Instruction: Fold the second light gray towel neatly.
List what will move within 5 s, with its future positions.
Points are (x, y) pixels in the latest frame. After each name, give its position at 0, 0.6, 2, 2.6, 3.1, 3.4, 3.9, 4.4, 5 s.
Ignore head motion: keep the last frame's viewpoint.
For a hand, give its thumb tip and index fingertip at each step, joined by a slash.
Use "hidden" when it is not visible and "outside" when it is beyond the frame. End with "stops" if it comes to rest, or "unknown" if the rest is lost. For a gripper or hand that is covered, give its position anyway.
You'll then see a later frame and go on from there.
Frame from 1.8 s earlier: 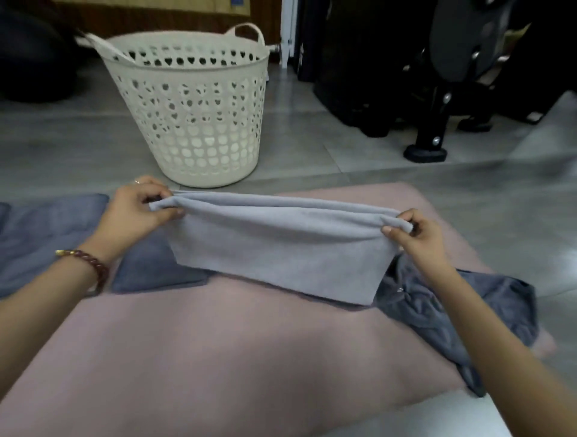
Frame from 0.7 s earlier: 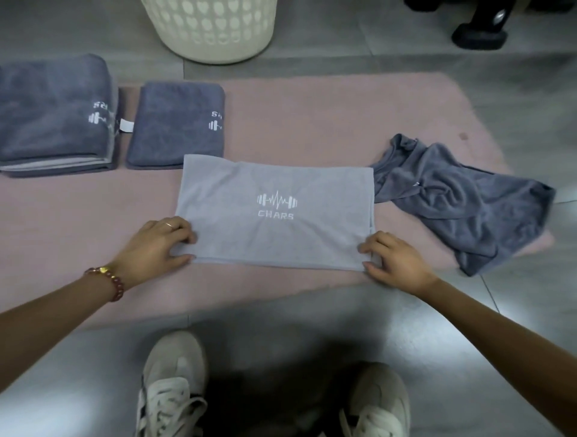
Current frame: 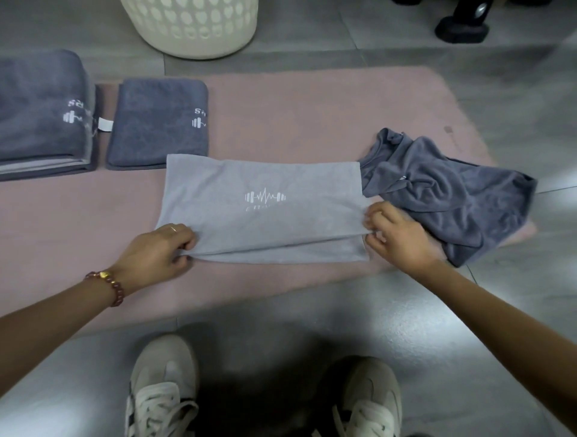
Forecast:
left hand: (184, 260)/(184, 252) (190, 240)/(186, 242) (181, 168)/(174, 156) (185, 188)/(174, 202) (176, 220)/(163, 232) (171, 224)/(161, 220) (160, 222)/(152, 226) (214, 211)/(214, 186) (244, 179)/(247, 150)
right hand: (372, 234)/(371, 227) (355, 256)/(361, 257) (361, 162)/(357, 165) (355, 231)/(364, 227) (362, 236)/(368, 244) (362, 236)/(365, 241) (366, 241)/(366, 229) (292, 212)/(286, 184) (315, 174)/(324, 144)

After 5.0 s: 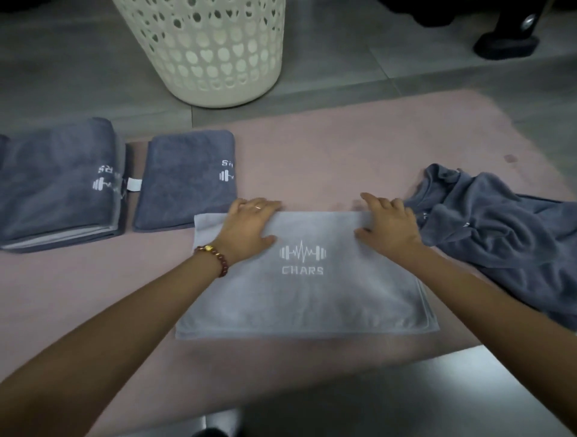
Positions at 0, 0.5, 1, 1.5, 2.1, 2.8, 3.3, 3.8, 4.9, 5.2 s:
light gray towel: (304, 272) (305, 272) (308, 265) outside (347, 240) (339, 306) (335, 269) (334, 269) (332, 266) (332, 264)
left hand: (277, 236)/(279, 203) (286, 239)/(289, 215) (281, 220)/(291, 196) (302, 6)/outside (300, 312)/(310, 285) (287, 357)/(297, 344) (294, 215)/(291, 222) (289, 226)/(281, 229) (285, 267)/(272, 240) (292, 260)/(278, 247)
right hand: (357, 226)/(366, 192) (391, 234)/(405, 219) (417, 227)/(421, 223) outside (377, 325)/(347, 302) (414, 388)/(393, 389) (386, 226)/(383, 231) (387, 224)/(389, 222) (363, 262)/(365, 226) (354, 267)/(350, 253)

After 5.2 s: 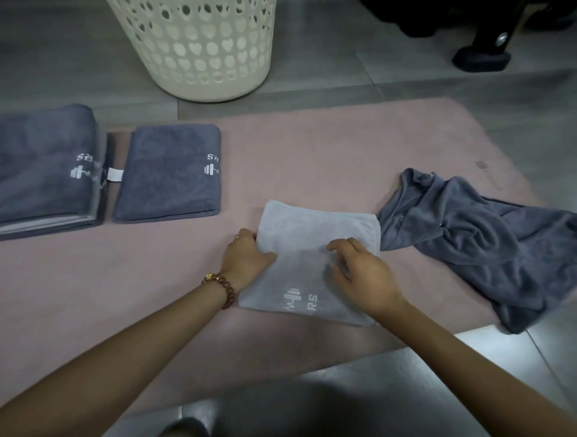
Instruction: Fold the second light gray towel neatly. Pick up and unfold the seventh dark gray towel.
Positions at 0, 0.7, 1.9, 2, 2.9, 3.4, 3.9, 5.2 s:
light gray towel: (313, 259) (334, 241) (166, 162) (164, 162) (166, 167) stops
dark gray towel: (482, 236) (482, 236) (482, 236) (482, 236) (482, 236) (473, 228) (485, 212) (373, 226)
left hand: (274, 255)/(260, 242) (337, 181)/(345, 157) (126, 187)/(109, 177) (125, 188)/(111, 179) (164, 206)/(151, 194) (333, 214)/(331, 194) (404, 251)/(400, 187) (316, 209)/(336, 203)
right hand: (333, 261)/(330, 248) (337, 285)/(318, 291) (205, 156)/(219, 144) (204, 155)/(216, 143) (220, 208)/(215, 182) (454, 253)/(497, 237) (388, 221)/(381, 192) (385, 237)/(401, 196)

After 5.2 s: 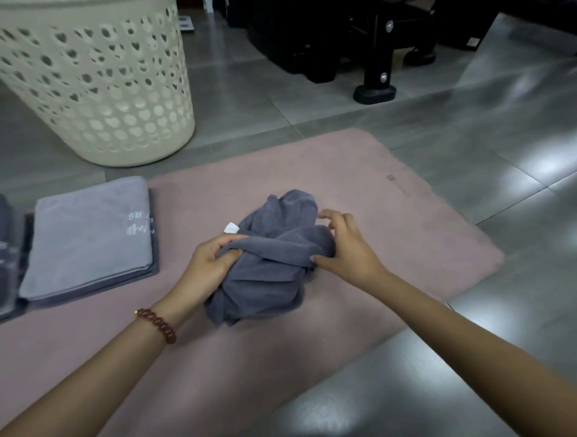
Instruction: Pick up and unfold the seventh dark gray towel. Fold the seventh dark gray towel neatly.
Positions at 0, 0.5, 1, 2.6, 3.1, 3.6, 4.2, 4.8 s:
dark gray towel: (270, 257) (255, 252) (240, 189) hidden (302, 52) (294, 200) (281, 190) (302, 264)
left hand: (240, 249)/(255, 240) (197, 285)/(209, 257) (90, 157)/(102, 143) unknown
right hand: (311, 260)/(316, 221) (333, 204)/(326, 195) (343, 79)/(357, 63) unknown

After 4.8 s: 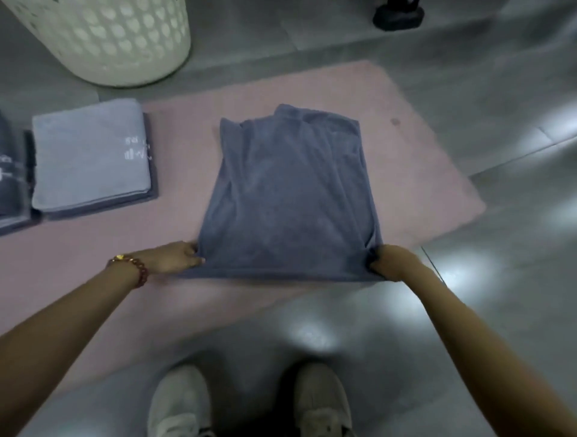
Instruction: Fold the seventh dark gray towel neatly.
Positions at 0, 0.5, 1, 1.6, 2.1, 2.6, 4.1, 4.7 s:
dark gray towel: (290, 200) (286, 234) (288, 221) (288, 201) (294, 208) (286, 248) stops
left hand: (204, 263)/(199, 263) (195, 177)/(208, 162) (223, 143)/(220, 133) (199, 100)/(205, 102) (246, 138)/(250, 138) (234, 237)/(243, 239) (208, 241)/(214, 236) (210, 258)/(202, 248)
right hand: (371, 262)/(375, 261) (359, 169)/(360, 159) (344, 153)/(351, 151) (383, 117)/(385, 114) (345, 139)/(351, 131) (376, 243)/(361, 233) (385, 247)/(381, 246) (379, 257)/(378, 250)

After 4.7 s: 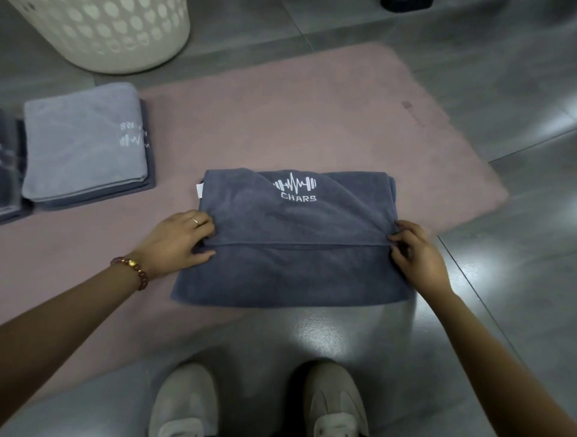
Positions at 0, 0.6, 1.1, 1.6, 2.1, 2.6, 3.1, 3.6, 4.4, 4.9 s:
dark gray towel: (298, 239) (298, 240) (297, 191) (286, 151) (281, 161) (281, 163) (280, 166) (281, 169) (283, 178) (282, 179)
left hand: (211, 249)/(202, 239) (204, 211)/(218, 209) (182, 70)/(186, 57) (174, 53)/(176, 37) (198, 97)/(199, 90) (207, 95)/(200, 93) (208, 89)/(203, 83) (234, 117)/(232, 105) (195, 196)/(194, 185) (188, 219)/(187, 206)
right hand: (394, 248)/(392, 240) (399, 234)/(391, 224) (435, 72)/(429, 68) (401, 40)/(396, 45) (352, 78)/(352, 83) (346, 89)/(346, 94) (343, 86)/(347, 81) (322, 125)/(322, 108) (375, 211)/(386, 203) (387, 222)/(377, 203)

